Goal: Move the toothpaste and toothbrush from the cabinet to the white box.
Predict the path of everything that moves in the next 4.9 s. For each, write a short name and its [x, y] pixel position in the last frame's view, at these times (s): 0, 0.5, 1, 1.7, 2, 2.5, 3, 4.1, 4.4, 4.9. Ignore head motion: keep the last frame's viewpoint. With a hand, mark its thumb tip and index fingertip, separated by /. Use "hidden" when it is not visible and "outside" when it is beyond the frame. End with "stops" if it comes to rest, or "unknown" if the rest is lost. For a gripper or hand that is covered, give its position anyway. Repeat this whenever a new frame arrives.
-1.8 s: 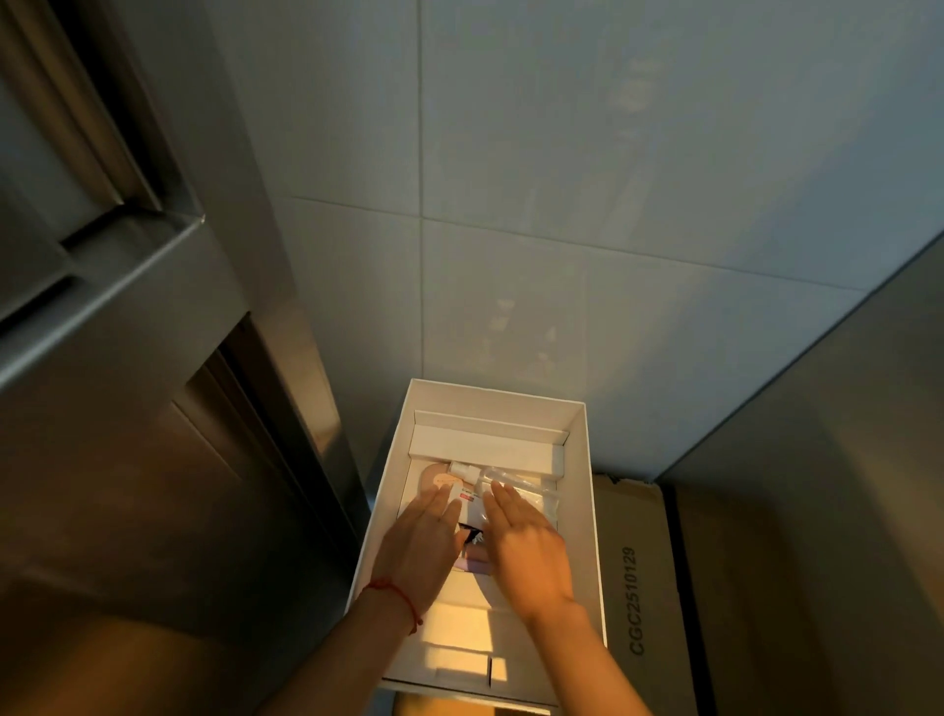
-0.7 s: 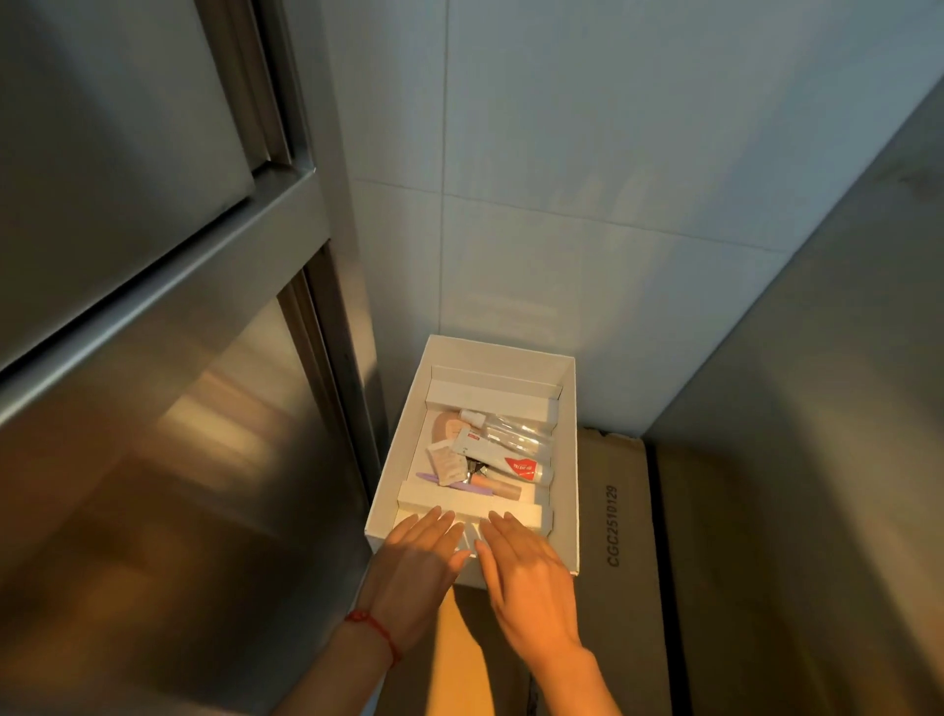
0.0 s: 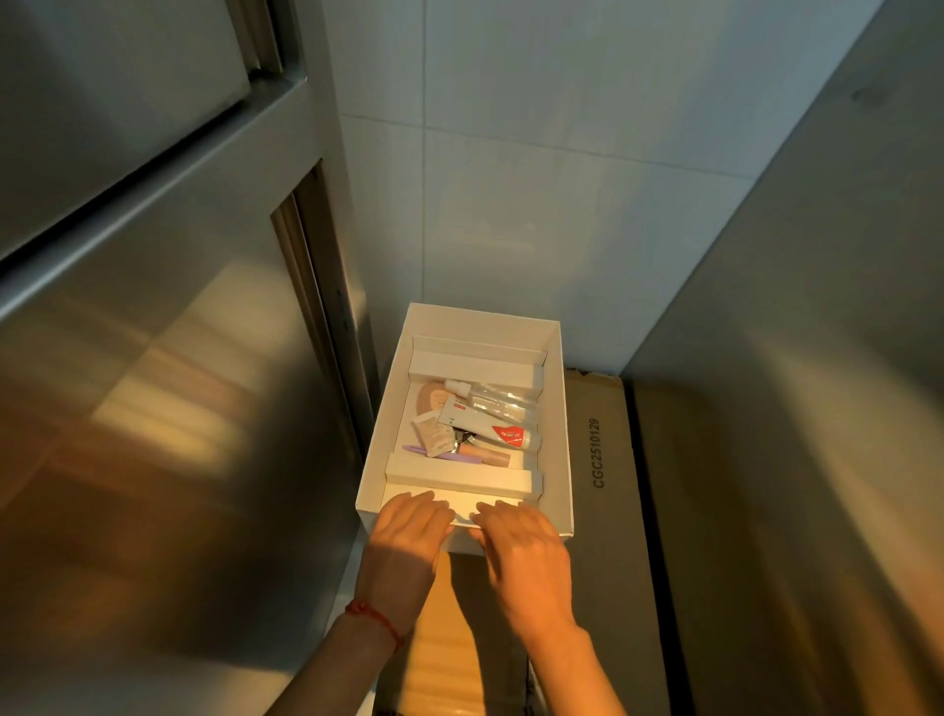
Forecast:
white cardboard box of toiletries: [472, 419] [467, 448] [462, 495] [461, 558] [460, 570] [467, 597] [467, 597] [465, 596] [465, 599] [467, 629]
left hand: [455, 528]/[445, 514] [438, 598]/[441, 561] [441, 676]/[436, 629] outside outside outside/[364, 693] outside/[336, 647] outside/[363, 646] [308, 713]/[349, 658] outside/[345, 667]
right hand: [471, 559]/[471, 529] [471, 600]/[470, 577] [465, 678]/[466, 649] outside outside outside/[528, 694] [598, 704]/[565, 639] [575, 672]/[566, 648] [578, 667]/[576, 653] [601, 680]/[595, 669]

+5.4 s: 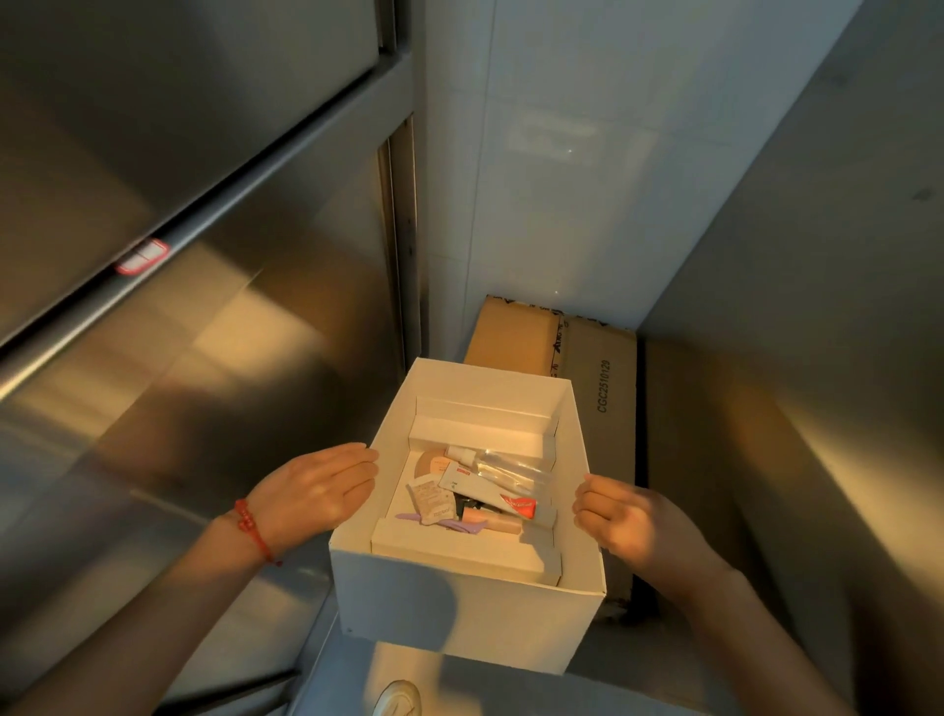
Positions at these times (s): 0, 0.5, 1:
white cardboard box of toiletries: [476, 484] [479, 538] outside
left hand: [345, 520]/[370, 493] [317, 581]/[348, 545] outside
right hand: [587, 545]/[577, 521] [620, 593]/[611, 572] outside

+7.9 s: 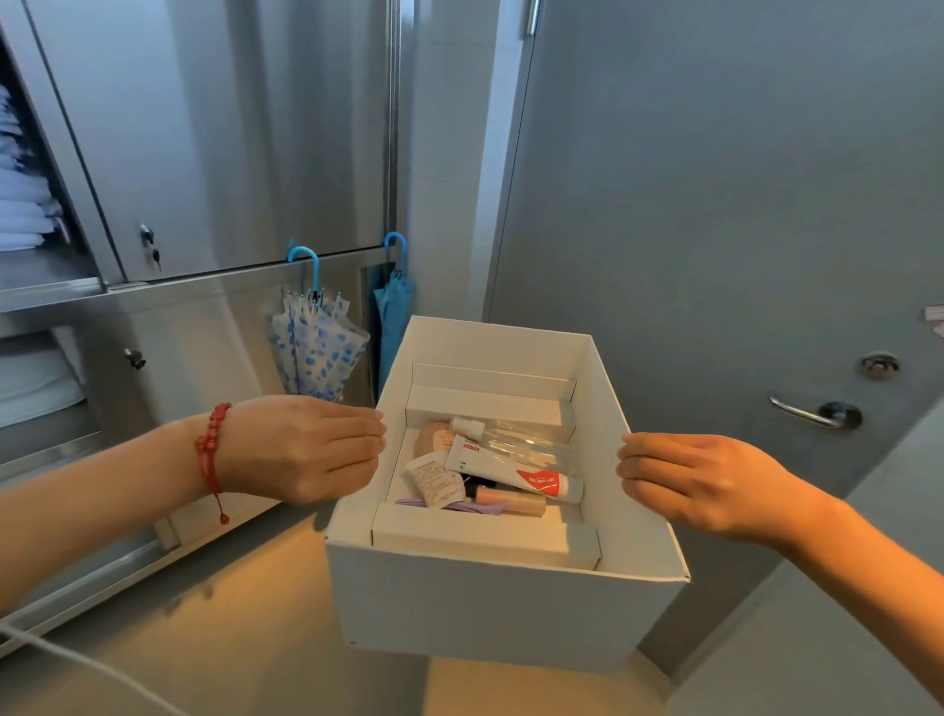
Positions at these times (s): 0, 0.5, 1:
white cardboard box of toiletries: [499, 472] [500, 364] [495, 321]
right hand: [631, 482]/[633, 482] [588, 349]/[593, 368] [568, 306]/[574, 325]

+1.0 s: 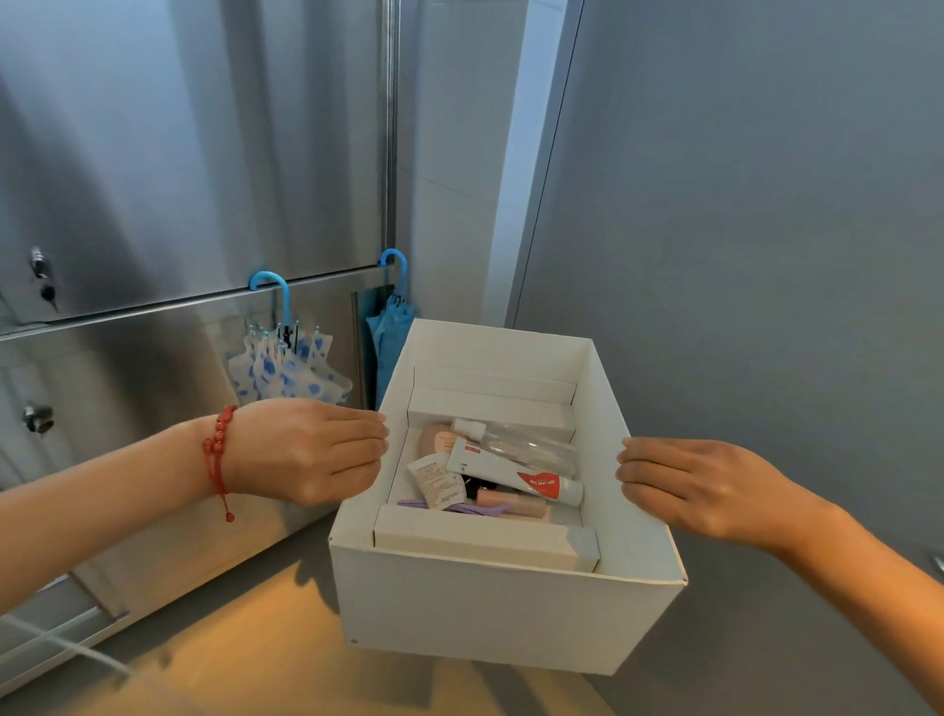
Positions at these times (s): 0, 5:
white cardboard box of toiletries: [499, 475] [399, 566]
left hand: [360, 462]/[360, 461] [372, 586]/[371, 588]
right hand: [635, 466]/[639, 479] [436, 555]/[432, 553]

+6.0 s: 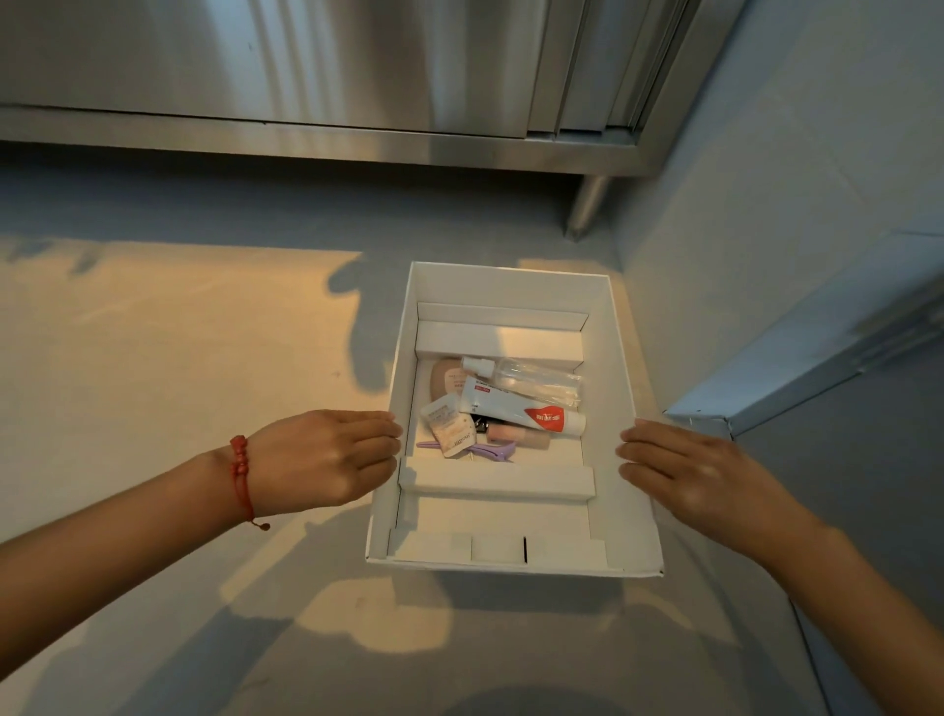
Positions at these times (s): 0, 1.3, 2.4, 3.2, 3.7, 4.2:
white cardboard box of toiletries: [510, 413] [521, 406] [583, 316] [598, 284] [595, 273] [594, 272]
left hand: [399, 436]/[368, 466] [486, 538]/[503, 511] [534, 432]/[554, 396] [551, 388]/[575, 355] [550, 369]/[575, 335] [550, 379]/[572, 340]
right hand: [646, 496]/[634, 469] [568, 539]/[555, 517] [615, 406]/[625, 390] [637, 366]/[648, 348] [630, 351]/[643, 335] [642, 332]/[643, 328]

